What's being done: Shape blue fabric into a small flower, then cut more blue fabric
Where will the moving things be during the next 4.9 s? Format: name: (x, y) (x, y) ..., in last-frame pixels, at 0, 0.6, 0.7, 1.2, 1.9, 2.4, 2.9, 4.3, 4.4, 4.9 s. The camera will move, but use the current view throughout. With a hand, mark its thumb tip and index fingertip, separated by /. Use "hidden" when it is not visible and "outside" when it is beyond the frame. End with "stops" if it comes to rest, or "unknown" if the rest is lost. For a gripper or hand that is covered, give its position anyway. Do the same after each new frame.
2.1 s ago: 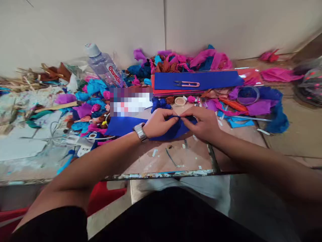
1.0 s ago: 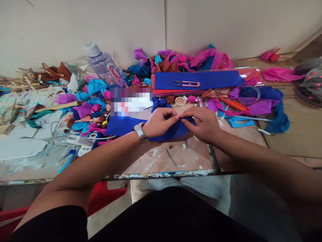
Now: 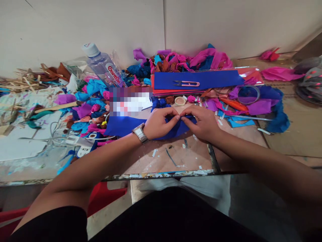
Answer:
left hand: (181, 117)/(178, 120) (181, 116)/(180, 119) (181, 117)/(180, 119) (183, 118)/(180, 118) (185, 118)/(181, 119) (181, 117)/(179, 117) (178, 116)/(178, 116) (176, 109)/(175, 107) (180, 116)/(179, 113) (180, 117)/(178, 118)
right hand: (182, 118)/(181, 118) (183, 118)/(182, 118) (182, 118)/(182, 118) (181, 117)/(181, 119) (182, 118)/(183, 121) (181, 117)/(181, 119) (185, 114)/(184, 116) (186, 112)/(185, 114) (184, 115)/(184, 116) (180, 119)/(179, 116)

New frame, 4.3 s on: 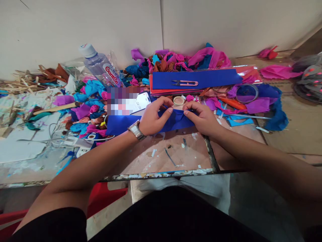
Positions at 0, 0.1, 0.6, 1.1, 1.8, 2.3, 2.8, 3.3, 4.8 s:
left hand: (174, 109)/(173, 106) (178, 116)/(177, 112) (178, 116)/(177, 118) (176, 114)/(176, 117) (177, 115)/(176, 117) (179, 117)/(178, 118) (179, 118)/(178, 118) (179, 118)/(178, 117) (177, 116)/(176, 117)
right hand: (184, 112)/(184, 114) (182, 114)/(182, 116) (178, 119)/(178, 115) (178, 120)/(178, 113) (181, 117)/(179, 115) (181, 119)/(180, 118) (182, 119)/(180, 118) (181, 116)/(181, 117) (182, 116)/(182, 115)

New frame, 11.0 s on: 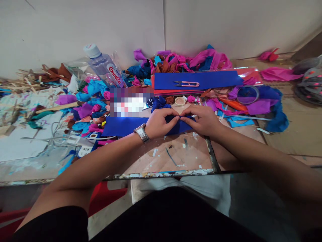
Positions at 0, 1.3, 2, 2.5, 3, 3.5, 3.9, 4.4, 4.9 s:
left hand: (179, 118)/(180, 118) (178, 115)/(178, 117) (178, 118)/(178, 121) (174, 115)/(176, 117) (180, 122)/(179, 122) (179, 120)/(176, 124) (178, 121)/(176, 123) (177, 120)/(177, 123) (171, 120)/(178, 120)

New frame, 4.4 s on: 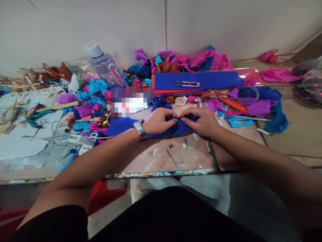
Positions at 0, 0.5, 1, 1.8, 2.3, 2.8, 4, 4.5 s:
left hand: (177, 120)/(178, 123) (172, 120)/(178, 120) (176, 118)/(180, 118) (176, 119)/(178, 121) (180, 117)/(176, 123) (181, 120)/(180, 119) (175, 115)/(172, 118) (175, 117)/(172, 119)

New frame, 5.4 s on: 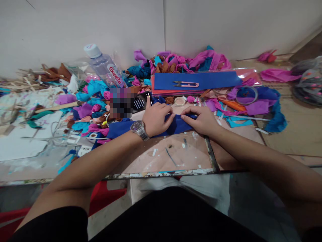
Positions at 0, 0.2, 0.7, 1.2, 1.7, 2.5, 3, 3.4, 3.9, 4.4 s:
blue fabric strip: (128, 126) (127, 127) (128, 127) (125, 126) (156, 127) (156, 127) (157, 127) (159, 128) (162, 127) (132, 128)
left hand: (175, 115)/(172, 116) (174, 114)/(171, 114) (175, 116)/(172, 117) (178, 122)/(174, 118) (151, 123)/(147, 118) (151, 120)/(147, 117) (152, 121)/(149, 118) (156, 122)/(154, 119) (160, 126)/(157, 121) (180, 119)/(179, 116)

